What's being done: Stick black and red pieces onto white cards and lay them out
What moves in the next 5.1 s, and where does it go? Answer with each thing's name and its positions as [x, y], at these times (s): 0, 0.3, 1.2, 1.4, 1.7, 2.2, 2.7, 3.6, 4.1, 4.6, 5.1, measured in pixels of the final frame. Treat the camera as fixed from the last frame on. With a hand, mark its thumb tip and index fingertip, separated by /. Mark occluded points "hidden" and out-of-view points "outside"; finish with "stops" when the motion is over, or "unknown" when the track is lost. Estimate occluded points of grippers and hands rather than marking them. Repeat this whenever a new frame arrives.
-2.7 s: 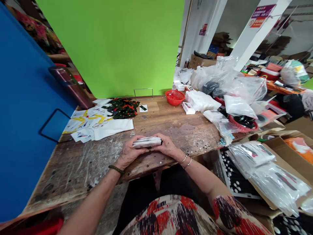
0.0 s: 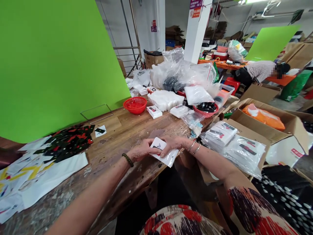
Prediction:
stack of white packaged cards: [164, 151] [168, 132] [214, 142] [212, 146] [203, 148] [188, 151] [185, 150] [183, 146] [185, 140] [187, 136] [190, 134]
clear zip bag with cards: [184, 114] [184, 114] [184, 114] [183, 114] [179, 117] [178, 121] [178, 121] [178, 120] [179, 121] stops
left hand: [161, 153]/[162, 146] [166, 133]/[165, 131] [196, 127]/[193, 122] [188, 124]/[189, 126] [173, 127]/[175, 130] [172, 132]/[177, 134] [179, 136]/[179, 138] [178, 130]/[183, 128] [175, 136]/[178, 137] [175, 138]/[177, 139] [177, 141]/[180, 142]
right hand: [161, 158]/[156, 149] [185, 131]/[175, 128] [215, 140]/[215, 136] [213, 145]/[212, 142] [203, 148]/[202, 144] [188, 153]/[187, 146] [184, 152]/[185, 145] [182, 146]/[183, 140] [183, 139]/[187, 134] [184, 135]/[187, 133] [186, 132]/[190, 131]

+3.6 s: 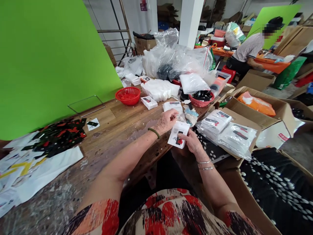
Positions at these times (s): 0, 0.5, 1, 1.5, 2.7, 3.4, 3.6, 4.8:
stack of white packaged cards: [179, 134] [181, 129] [183, 125] [186, 123] [177, 129] [179, 126] [182, 124] [182, 124]
clear zip bag with cards: [174, 110] [174, 111] [174, 114] [174, 115] [172, 114] [174, 116] [175, 116] [171, 122]
left hand: [174, 119]/[179, 117] [171, 126]/[174, 126] [171, 128]/[173, 129] [173, 131]/[177, 131] [179, 119]/[180, 119] [170, 125]/[173, 125] [169, 126]/[173, 127] [180, 131]/[183, 132]
right hand: [178, 135]/[180, 129] [179, 128]/[183, 124] [180, 124]/[183, 122] [182, 122]/[186, 120] unknown

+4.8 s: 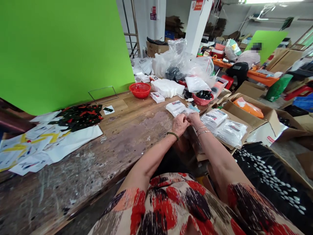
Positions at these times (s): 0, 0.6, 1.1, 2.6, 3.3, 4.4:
stack of white packaged cards: [186, 114] [178, 110] [172, 112] [169, 120] [170, 122] [171, 118]
stack of white packaged cards: [157, 97] [157, 97] [157, 97] [151, 93] [141, 104] [153, 124]
clear zip bag with cards: [179, 110] [177, 108] [171, 110] [167, 117] [170, 121] [168, 114]
left hand: [184, 119]/[187, 120] [169, 109]/[172, 109] [161, 110]/[164, 109] [163, 127]/[164, 127] [162, 128]/[164, 128] [155, 127]/[152, 125]

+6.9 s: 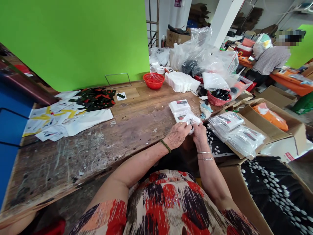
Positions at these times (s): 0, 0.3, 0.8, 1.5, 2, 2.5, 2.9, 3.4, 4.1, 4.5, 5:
clear zip bag with cards: [183, 113] [183, 112] [183, 112] [161, 110] [115, 120] [114, 122] [115, 123] [114, 121] [112, 123] [115, 120] [116, 116]
left hand: [187, 129]/[187, 130] [187, 128]/[188, 130] [186, 128]/[187, 128] [146, 105]/[152, 102] [84, 104]/[100, 104] [95, 114]/[97, 118] [100, 111]/[100, 113] [94, 106]/[97, 110] [96, 111]/[98, 110] [93, 110]/[94, 111] [89, 104]/[93, 104]
right hand: [191, 121]/[192, 120] [192, 121]/[194, 119] [189, 119]/[191, 120] [166, 108]/[170, 111] [124, 105]/[124, 109] [116, 105]/[122, 109] [108, 109]/[114, 111] [114, 109]/[114, 115] unknown

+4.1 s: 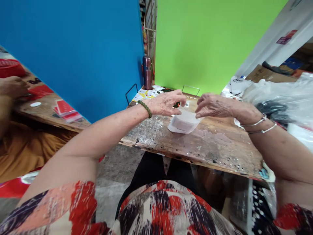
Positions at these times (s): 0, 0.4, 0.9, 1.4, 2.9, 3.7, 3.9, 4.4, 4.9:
clear zip bag with cards: [184, 122] [186, 121] [188, 118] stops
left hand: [181, 109]/[182, 109] [180, 107]/[179, 108] [180, 102]/[181, 104] [183, 99]/[181, 100] [182, 99]/[179, 96] [184, 99]/[180, 95] [185, 102]/[186, 93] [185, 101]/[182, 103] [185, 100]/[182, 103]

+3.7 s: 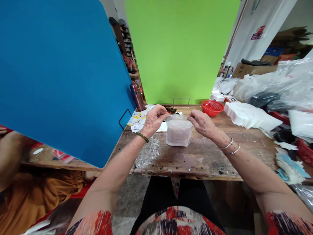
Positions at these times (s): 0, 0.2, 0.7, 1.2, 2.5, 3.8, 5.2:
clear zip bag with cards: [179, 131] [179, 131] [180, 131] [180, 131] [179, 132] [179, 133] [177, 160]
left hand: [170, 115]/[166, 113] [173, 118]/[171, 109] [173, 116]/[171, 119] [173, 115]/[171, 119] [178, 116]/[176, 118] [168, 115]/[168, 117] [176, 151]/[178, 156]
right hand: [189, 119]/[191, 121] [189, 118]/[190, 121] [189, 119]/[191, 122] [190, 117]/[189, 120] [184, 116]/[183, 117] [176, 116]/[173, 117] [192, 174]/[194, 174]

